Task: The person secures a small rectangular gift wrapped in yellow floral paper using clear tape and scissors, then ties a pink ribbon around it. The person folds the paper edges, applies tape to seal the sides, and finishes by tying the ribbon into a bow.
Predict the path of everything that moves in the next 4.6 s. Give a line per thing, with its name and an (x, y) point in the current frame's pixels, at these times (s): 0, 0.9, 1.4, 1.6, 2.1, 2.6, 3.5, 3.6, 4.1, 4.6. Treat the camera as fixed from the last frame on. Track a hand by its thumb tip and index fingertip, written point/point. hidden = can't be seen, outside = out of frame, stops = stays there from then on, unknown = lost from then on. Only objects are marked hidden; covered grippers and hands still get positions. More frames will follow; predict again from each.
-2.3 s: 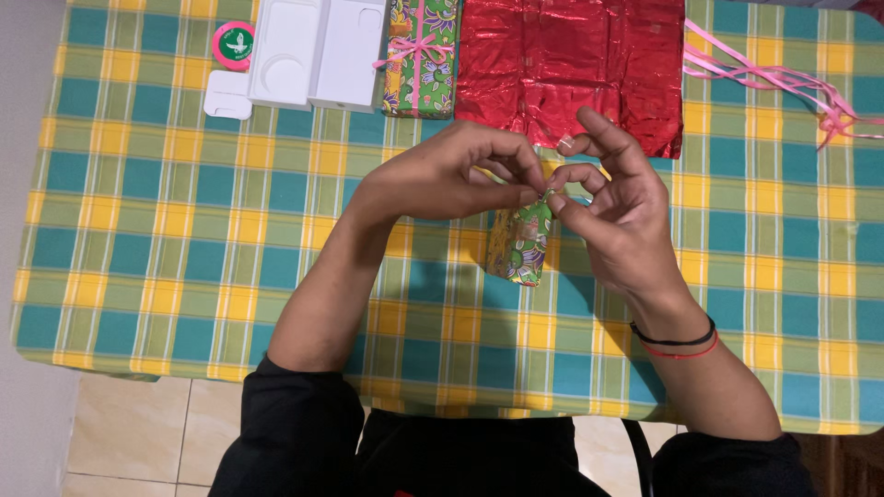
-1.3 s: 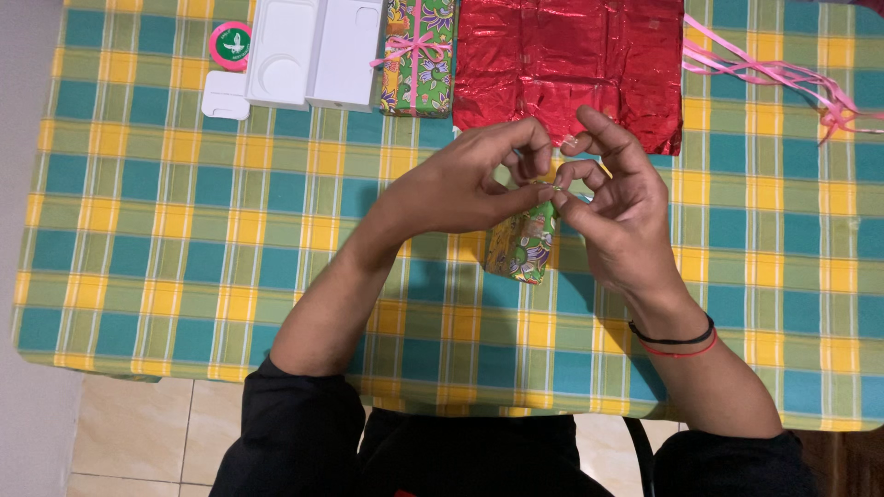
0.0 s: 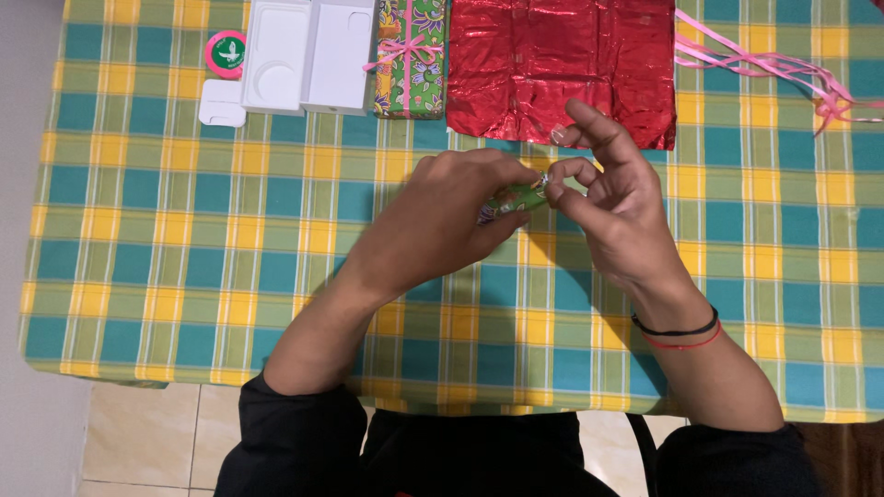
yellow and green floral wrapped gift without ribbon: (511, 203) (518, 199) (528, 195) (528, 194) (523, 195) (523, 193) (534, 196) stops
left hand: (528, 218)/(534, 181) (523, 216)/(524, 195) (524, 213)/(529, 201) (527, 211)/(530, 202) (523, 214)/(526, 204) (522, 212)/(522, 203) (525, 211)/(520, 212) (522, 210)/(517, 211) (517, 215)/(534, 211) (519, 215)/(524, 212)
right hand: (552, 193)/(571, 108) (561, 196)/(602, 118) (573, 186)/(580, 129) (560, 189)/(570, 133) (551, 197)/(554, 143) (551, 200)/(552, 158) (551, 197)/(535, 147) (549, 197)/(536, 147) (576, 166)/(553, 139) (549, 232)/(549, 182)

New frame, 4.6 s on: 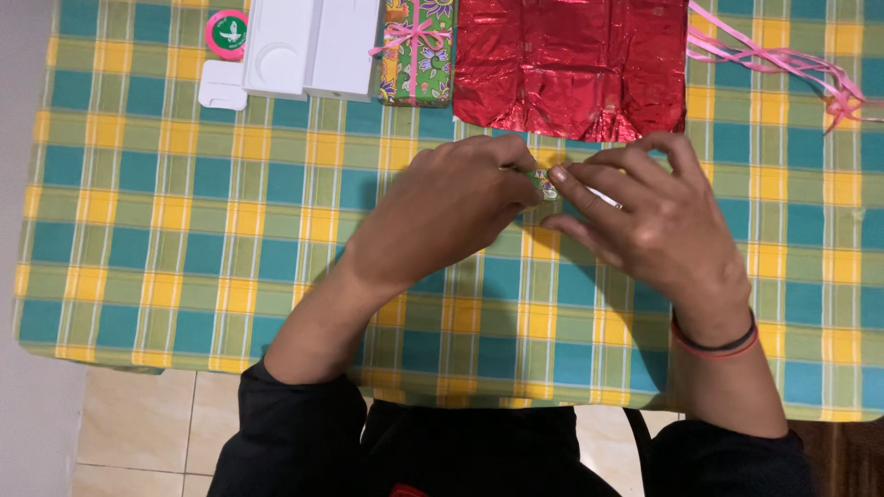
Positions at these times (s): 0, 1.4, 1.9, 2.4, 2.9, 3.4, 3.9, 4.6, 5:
yellow and green floral wrapped gift without ribbon: (539, 186) (529, 210) (528, 197) (507, 207) (507, 207) (507, 207) (507, 212) (533, 239) (531, 245)
small yellowish roll of clear tape: hidden hidden hidden hidden hidden (441, 175) (441, 175) (460, 123) (512, 134)
left hand: (524, 206)/(529, 203) (529, 241)/(522, 180) (539, 243)/(543, 167) (514, 236)/(517, 164) (500, 204)/(509, 192) (462, 155)/(466, 140) (435, 156)/(431, 132) (457, 119)/(458, 94) (488, 129)/(499, 103)
right hand: (553, 225)/(556, 174) (553, 219)/(551, 181) (556, 227)/(546, 211) (597, 190)/(604, 175) (609, 180)/(604, 157) (611, 168)/(615, 155) (532, 223)/(530, 137) (567, 199)/(550, 129) (542, 191)/(551, 115)

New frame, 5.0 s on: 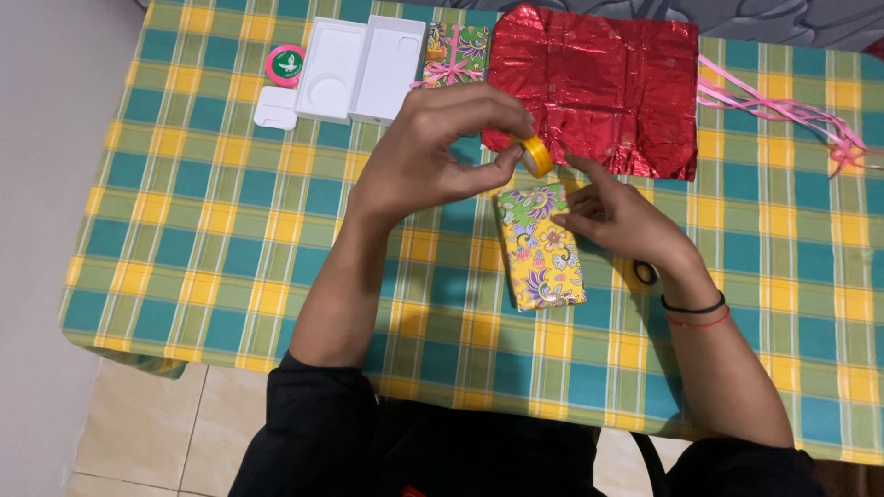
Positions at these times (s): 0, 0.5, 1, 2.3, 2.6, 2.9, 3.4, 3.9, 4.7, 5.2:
small yellowish roll of clear tape: (535, 155) (563, 172) (583, 202) (584, 218) stops
left hand: (514, 154)/(524, 131) (546, 182)/(567, 155) (561, 220)/(599, 179) (574, 234)/(609, 210) (582, 240)/(609, 211) (578, 240)/(603, 209) (578, 232)/(603, 206) (576, 235)/(604, 206) (575, 230)/(600, 208) (572, 226)/(597, 206)
right hand: (556, 222)/(565, 158) (589, 206)/(582, 172) (602, 221)/(595, 200) (600, 229)/(589, 214) (604, 229)/(591, 214) (601, 232)/(592, 212) (613, 228)/(596, 210) (604, 230)/(595, 213) (598, 230)/(591, 214) (596, 226)/(591, 213)

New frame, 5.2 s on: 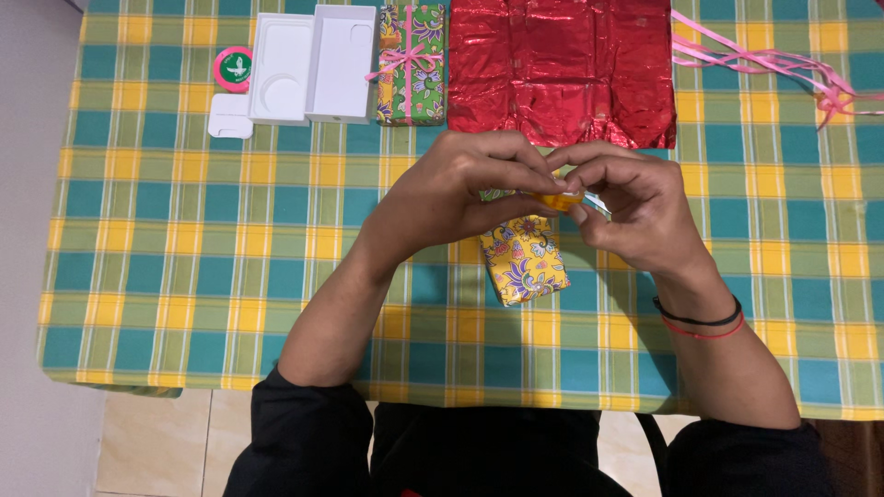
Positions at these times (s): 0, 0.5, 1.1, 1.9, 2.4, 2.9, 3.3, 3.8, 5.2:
small yellowish roll of clear tape: (561, 197) (561, 197) (559, 197) (559, 194) (557, 192) (554, 191) (557, 190) (555, 184) (537, 181)
left hand: (545, 213)/(569, 191) (545, 213)/(569, 191) (543, 213)/(567, 188) (544, 210)/(560, 187) (541, 205)/(552, 183) (546, 207)/(562, 184) (542, 208)/(551, 186) (546, 207)/(556, 184) (545, 212)/(554, 179)
right hand: (573, 206)/(566, 193) (574, 207)/(568, 194) (573, 206)/(567, 191) (569, 204)/(562, 184) (575, 207)/(559, 178) (572, 193)/(559, 173) (577, 185)/(561, 174) (579, 175)/(562, 162) (569, 188)/(575, 177)

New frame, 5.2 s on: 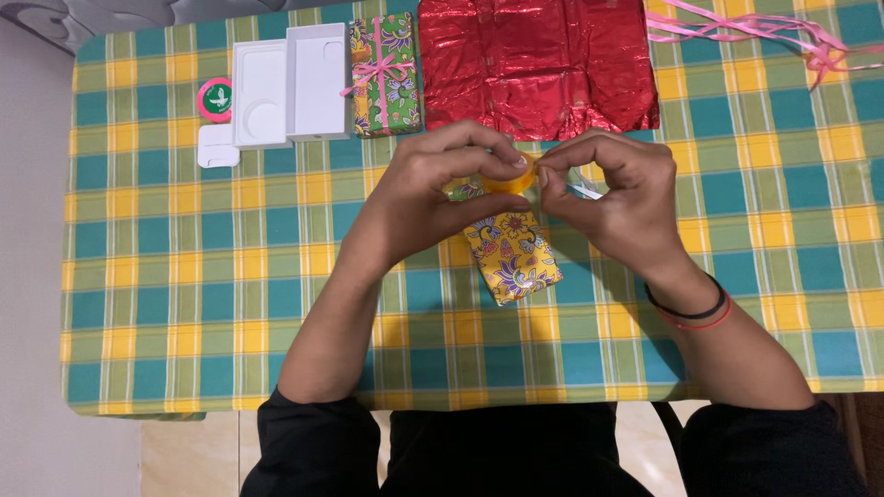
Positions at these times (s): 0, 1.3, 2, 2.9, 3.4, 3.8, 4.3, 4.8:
small yellowish roll of clear tape: (510, 177) (523, 182) (524, 187) (488, 165) (462, 129) (456, 121) (461, 123) (476, 131)
black-handled scissors: (595, 195) (595, 195) (595, 195) (595, 195) (602, 205) (598, 205) (569, 197) (565, 192)
left hand: (519, 207)/(522, 174) (545, 222)/(536, 151) (539, 223)/(537, 158) (505, 208)/(515, 130) (488, 166)/(474, 78) (487, 157)/(461, 65) (492, 160)/(463, 67) (503, 172)/(477, 78)
right hand: (544, 181)/(548, 169) (543, 176)/(541, 159) (561, 161)/(559, 152) (588, 195)/(616, 161) (633, 220)/(645, 197) (610, 208)/(625, 199) (586, 213)/(578, 189) (595, 219)/(611, 189)

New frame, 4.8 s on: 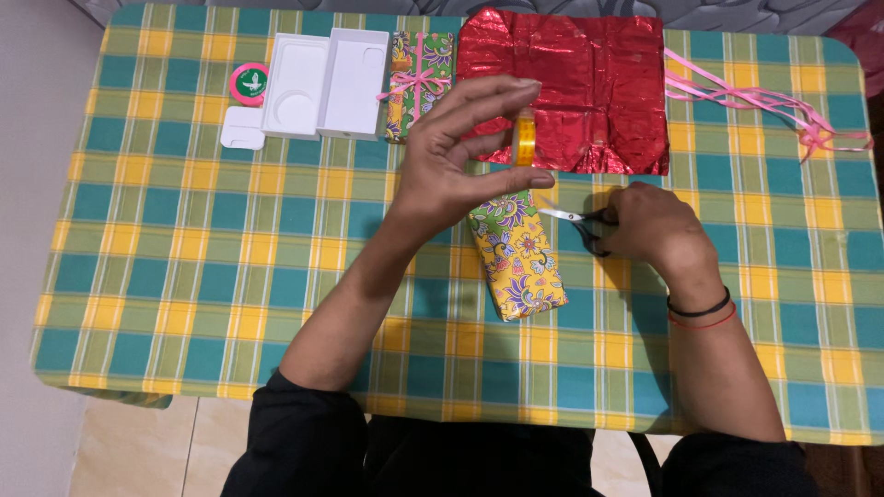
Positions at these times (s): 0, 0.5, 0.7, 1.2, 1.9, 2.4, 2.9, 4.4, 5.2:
small yellowish roll of clear tape: (524, 142) (522, 171) (529, 190) (535, 205) (531, 208) hidden hidden hidden hidden
black-handled scissors: (577, 218) (621, 213) (635, 215) (596, 223) (594, 217) stops
piece of clear tape: hidden hidden hidden hidden hidden hidden hidden (544, 175) (517, 177)
left hand: (541, 182)/(534, 95) (537, 216)/(556, 135) (533, 236)/(566, 159) (536, 247)/(576, 177) (537, 244)/(581, 170) (446, 208)/(471, 159) (455, 228)/(474, 171) (545, 181)/(537, 155) (497, 256)/(463, 198)
right hand: (598, 248)/(614, 223) (651, 251)/(662, 224) (645, 266)/(655, 244) (613, 274)/(630, 255) (609, 258)/(618, 251) (633, 233)/(634, 212) (624, 224)/(630, 215) (557, 179)/(561, 168) (528, 169)/(531, 164)

